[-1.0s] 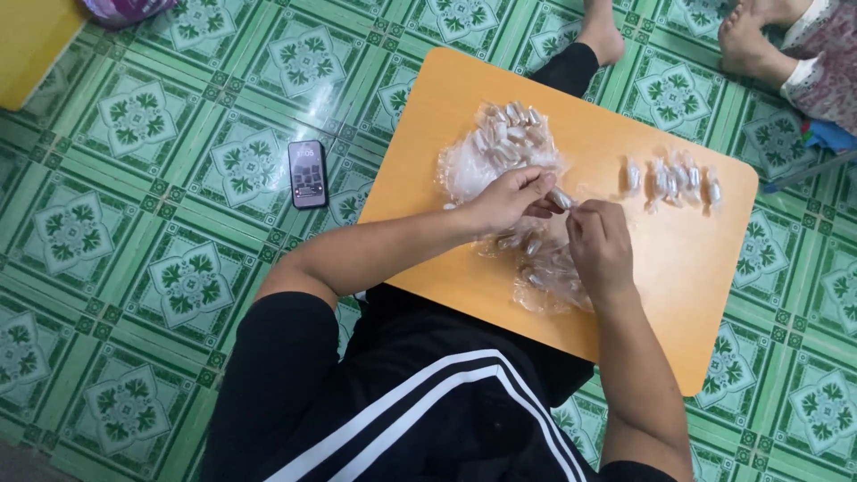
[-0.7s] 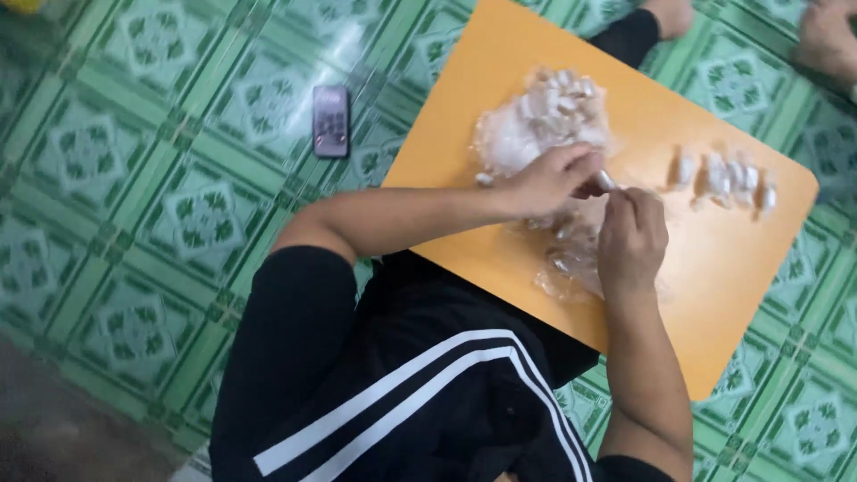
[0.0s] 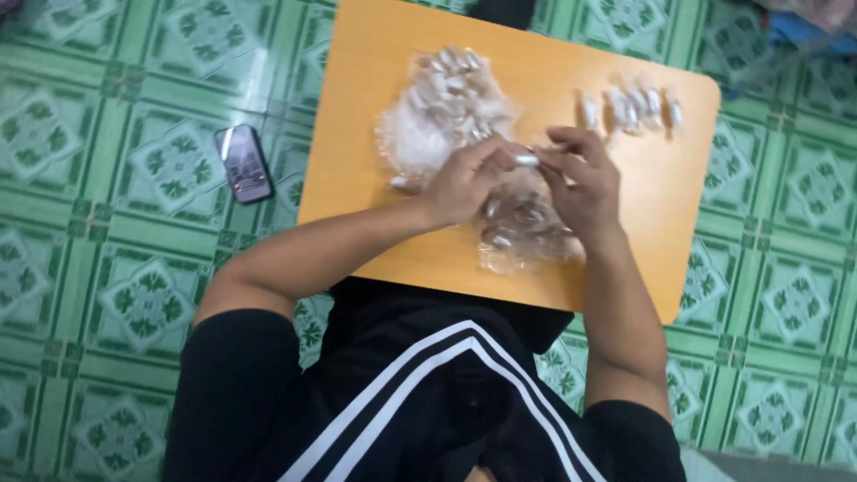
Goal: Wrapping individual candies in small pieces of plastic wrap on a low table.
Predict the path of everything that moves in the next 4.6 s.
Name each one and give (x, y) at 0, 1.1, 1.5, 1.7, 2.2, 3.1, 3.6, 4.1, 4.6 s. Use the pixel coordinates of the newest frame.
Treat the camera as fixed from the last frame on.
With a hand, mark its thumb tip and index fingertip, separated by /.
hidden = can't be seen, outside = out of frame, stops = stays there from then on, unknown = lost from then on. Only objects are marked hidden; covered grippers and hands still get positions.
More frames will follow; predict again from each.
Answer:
silver candy in clear plastic wrap: (525, 159) (529, 169) (520, 143) (508, 138) (525, 148) (507, 137) (527, 146) (521, 138) (504, 142)
left hand: (507, 161)/(516, 162) (519, 175)/(516, 183) (499, 121)/(492, 151) (494, 108)/(492, 142) (511, 135)/(511, 157) (498, 117)/(504, 135) (509, 130)/(510, 147) (502, 115)/(504, 137) (490, 120)/(495, 131)
right hand: (534, 158)/(537, 151) (535, 169)/(537, 155) (530, 158)/(538, 159) (515, 159)/(514, 155) (539, 148)/(534, 138) (519, 155)/(515, 150) (541, 143)/(536, 135) (543, 142)/(539, 159) (516, 154)/(518, 151)

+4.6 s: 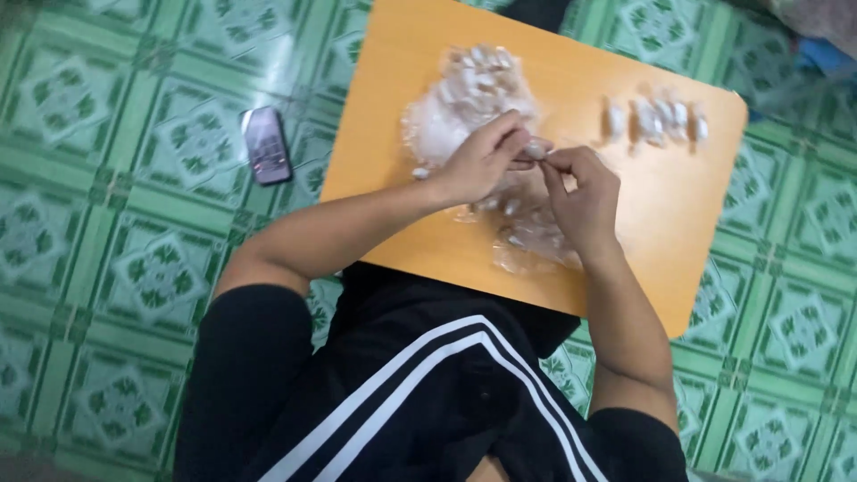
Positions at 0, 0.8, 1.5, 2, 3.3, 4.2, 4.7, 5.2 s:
silver candy in clear plastic wrap: (534, 151) (537, 156) (545, 157) (551, 164) (550, 166) (522, 252) (532, 205) (620, 201)
left hand: (523, 129)/(527, 140) (524, 134)/(523, 151) (532, 149)/(531, 164) (533, 150)/(535, 164) (531, 149)/(548, 155) (512, 229)/(493, 249) (542, 186)/(522, 212) (470, 314)/(448, 316)
right hand: (545, 165)/(548, 162) (551, 167)/(554, 166) (551, 171)/(551, 164) (563, 161)/(562, 161) (565, 169)/(563, 164) (534, 283)/(528, 276) (528, 226)/(546, 200) (613, 207)/(624, 196)

